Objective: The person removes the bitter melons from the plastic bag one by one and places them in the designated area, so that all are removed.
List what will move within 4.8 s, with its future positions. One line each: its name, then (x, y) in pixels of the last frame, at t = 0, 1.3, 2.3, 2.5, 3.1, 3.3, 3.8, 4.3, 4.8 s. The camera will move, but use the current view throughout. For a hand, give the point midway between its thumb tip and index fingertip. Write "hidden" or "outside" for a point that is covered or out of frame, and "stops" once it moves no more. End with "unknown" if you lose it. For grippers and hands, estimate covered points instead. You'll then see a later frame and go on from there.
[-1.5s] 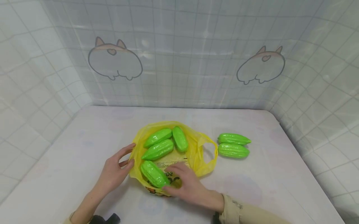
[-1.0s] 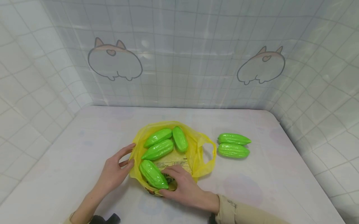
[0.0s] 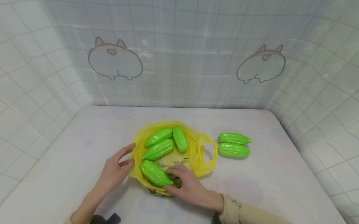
green bitter melon: (156, 174) (165, 171) (180, 167) (183, 166) (196, 166) (202, 166) (215, 165) (225, 166) (235, 164)
right hand: (158, 182) (171, 175) (187, 169) (190, 168) (203, 167) (209, 168) (224, 168) (235, 168) (245, 168)

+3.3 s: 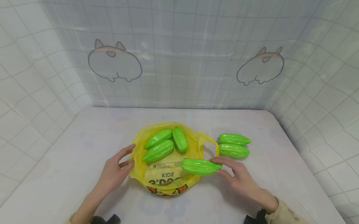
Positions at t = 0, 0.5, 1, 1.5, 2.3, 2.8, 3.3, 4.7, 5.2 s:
green bitter melon: (201, 167) (214, 166) (225, 167) (235, 165) stops
right hand: (209, 168) (224, 168) (234, 168) (244, 168) (245, 166) (245, 164) (245, 164) (229, 160) (213, 159)

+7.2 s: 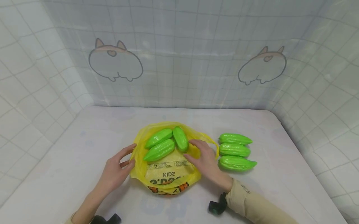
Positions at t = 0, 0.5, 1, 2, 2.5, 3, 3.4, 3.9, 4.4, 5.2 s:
green bitter melon: (181, 139) (181, 139) (180, 137) (179, 137) (181, 138) (182, 139) (183, 141) (185, 142) (188, 144) (194, 145)
right hand: (181, 149) (179, 146) (177, 146) (179, 144) (181, 145) (182, 146) (185, 147) (188, 148) (193, 150) (200, 150)

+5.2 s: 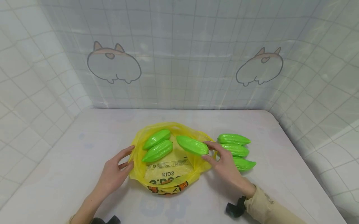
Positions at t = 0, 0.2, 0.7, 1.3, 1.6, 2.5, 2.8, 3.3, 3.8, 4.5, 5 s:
green bitter melon: (192, 146) (196, 145) (205, 143) (215, 144) (222, 144) (241, 141) (246, 142) (255, 143) (264, 144) (270, 146) (268, 148)
right hand: (198, 151) (203, 150) (212, 149) (223, 148) (230, 147) (250, 146) (255, 147) (264, 147) (275, 148) (282, 149) (277, 148)

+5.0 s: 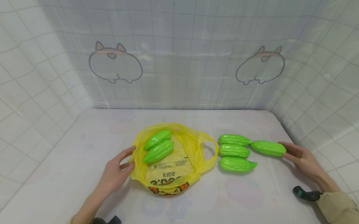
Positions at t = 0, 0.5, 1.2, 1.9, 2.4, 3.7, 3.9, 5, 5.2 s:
right hand: (279, 148) (276, 147) (275, 146) (276, 145) (276, 145) (252, 141) (246, 142) (203, 146) (198, 146)

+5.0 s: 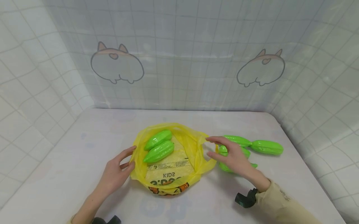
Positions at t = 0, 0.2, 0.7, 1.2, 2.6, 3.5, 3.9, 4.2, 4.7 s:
right hand: (203, 147) (198, 147) (188, 145) (179, 144) (163, 145) (163, 148) (162, 149) (163, 149) (168, 148)

